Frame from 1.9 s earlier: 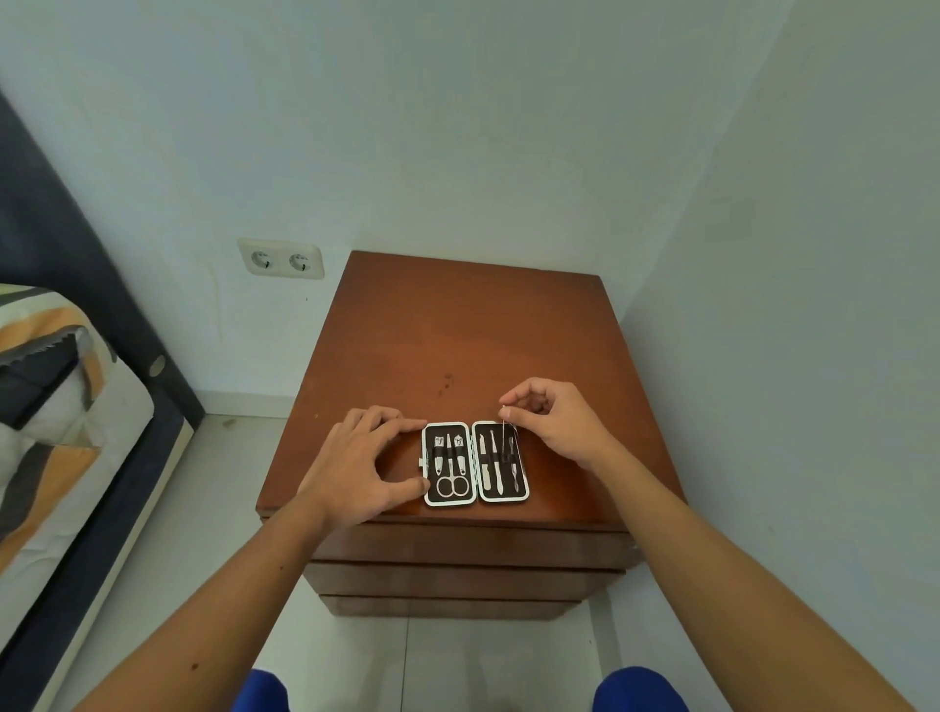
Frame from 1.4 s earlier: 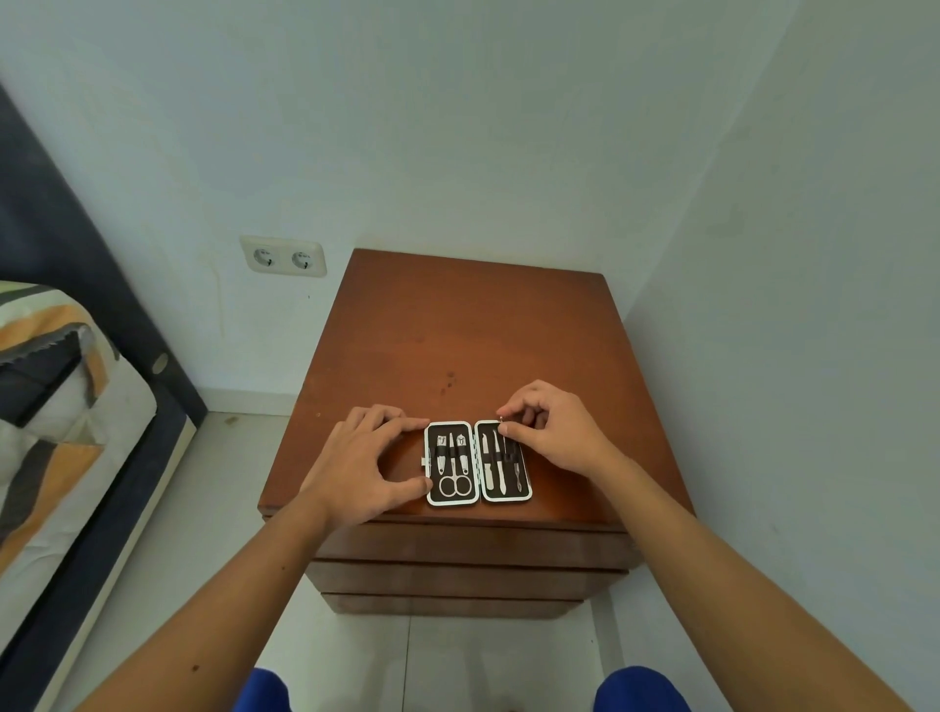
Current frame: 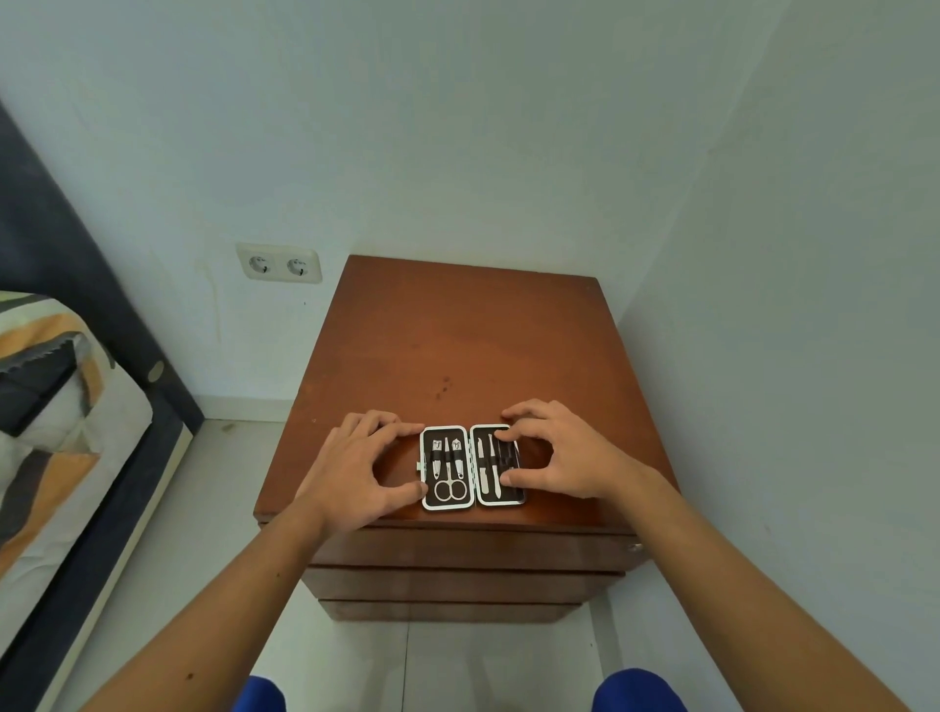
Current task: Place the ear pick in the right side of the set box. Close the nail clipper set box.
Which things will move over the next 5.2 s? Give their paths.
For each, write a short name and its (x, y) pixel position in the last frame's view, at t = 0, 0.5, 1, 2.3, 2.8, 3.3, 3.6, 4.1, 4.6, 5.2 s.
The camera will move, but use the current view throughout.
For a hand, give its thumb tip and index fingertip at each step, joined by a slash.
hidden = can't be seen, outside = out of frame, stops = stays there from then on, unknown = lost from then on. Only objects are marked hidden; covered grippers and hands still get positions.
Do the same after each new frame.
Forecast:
left hand: (425, 482)/(421, 423) (425, 482)/(421, 423) (425, 482)/(421, 422) (436, 509)/(414, 463) (433, 497)/(421, 453) (435, 490)/(422, 438) (434, 484)/(421, 433) (434, 481)/(421, 435) (433, 481)/(420, 434) (403, 508)/(350, 447)
right hand: (503, 475)/(498, 437) (499, 474)/(494, 431) (501, 479)/(496, 437) (457, 556)/(477, 425) (475, 518)/(471, 451) (495, 503)/(468, 440) (489, 498)/(473, 433) (480, 482)/(478, 441) (479, 486)/(480, 438) (508, 532)/(522, 469)

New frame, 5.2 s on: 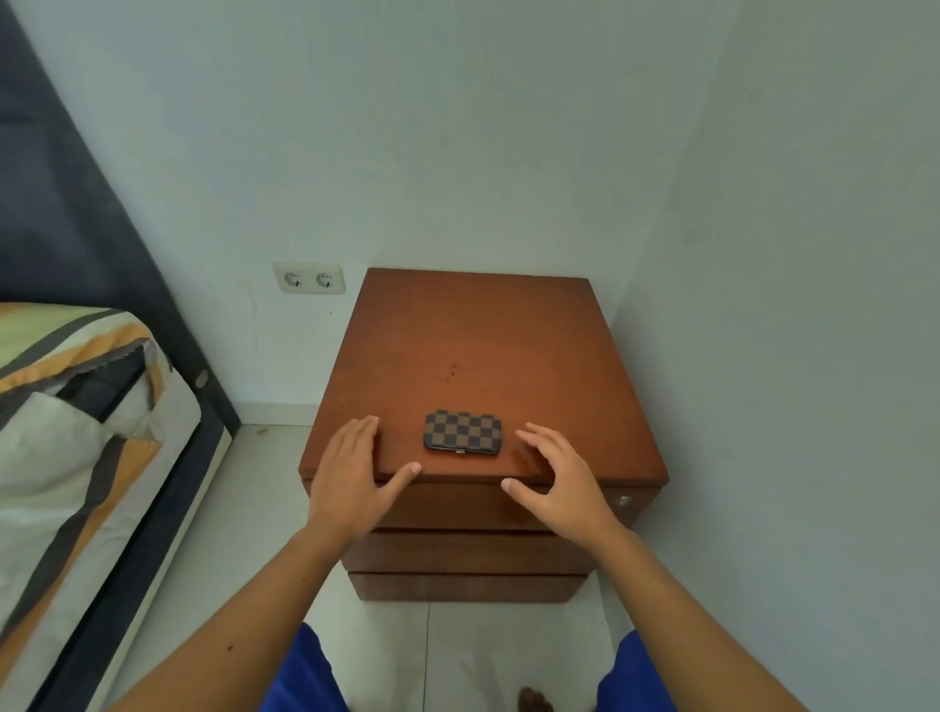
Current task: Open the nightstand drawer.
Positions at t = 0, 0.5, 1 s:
left hand: (418, 460)/(374, 416) (389, 462)/(328, 437) (337, 489)/(323, 469)
right hand: (505, 478)/(517, 430) (605, 492)/(672, 459) (619, 512)/(658, 485)

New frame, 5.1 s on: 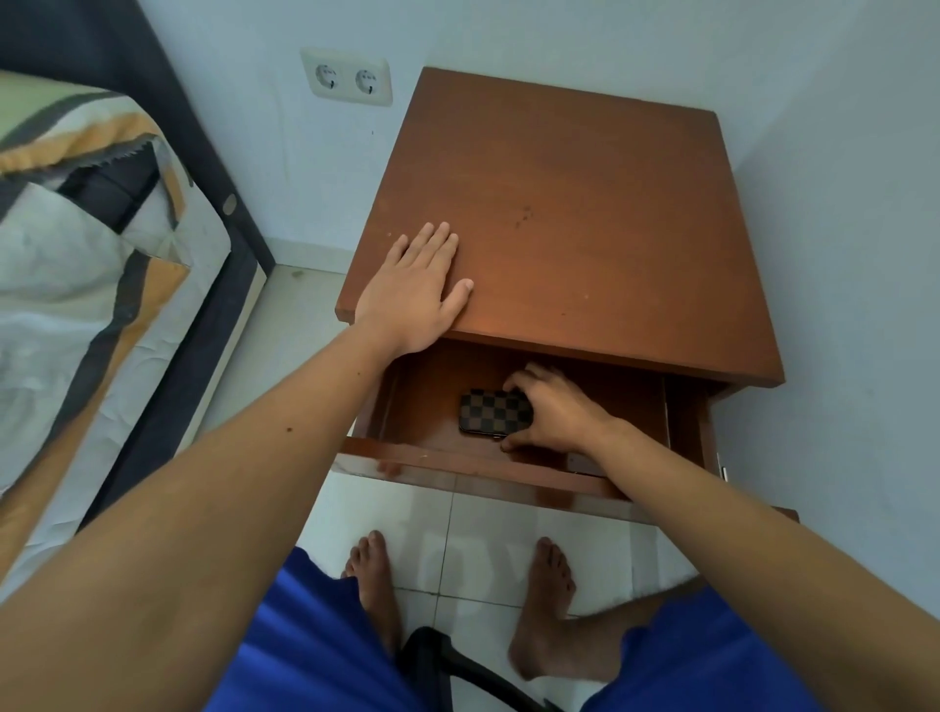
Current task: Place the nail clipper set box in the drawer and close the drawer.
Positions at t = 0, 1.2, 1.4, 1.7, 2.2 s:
checkered nail clipper set box: (495, 413) (543, 457) (543, 457) hidden hidden
wooden top nightstand drawer: (524, 479) (530, 479) (537, 437) (539, 387) (534, 379)
left hand: (468, 274)/(452, 231) (497, 470)/(484, 312) (506, 423)/(488, 307) (492, 371)/(479, 306) (479, 351)/(475, 311)
right hand: (501, 449)/(504, 387) (562, 489)/(603, 330) (562, 436)/(601, 326) (569, 387)/(593, 329) (578, 366)/(596, 335)

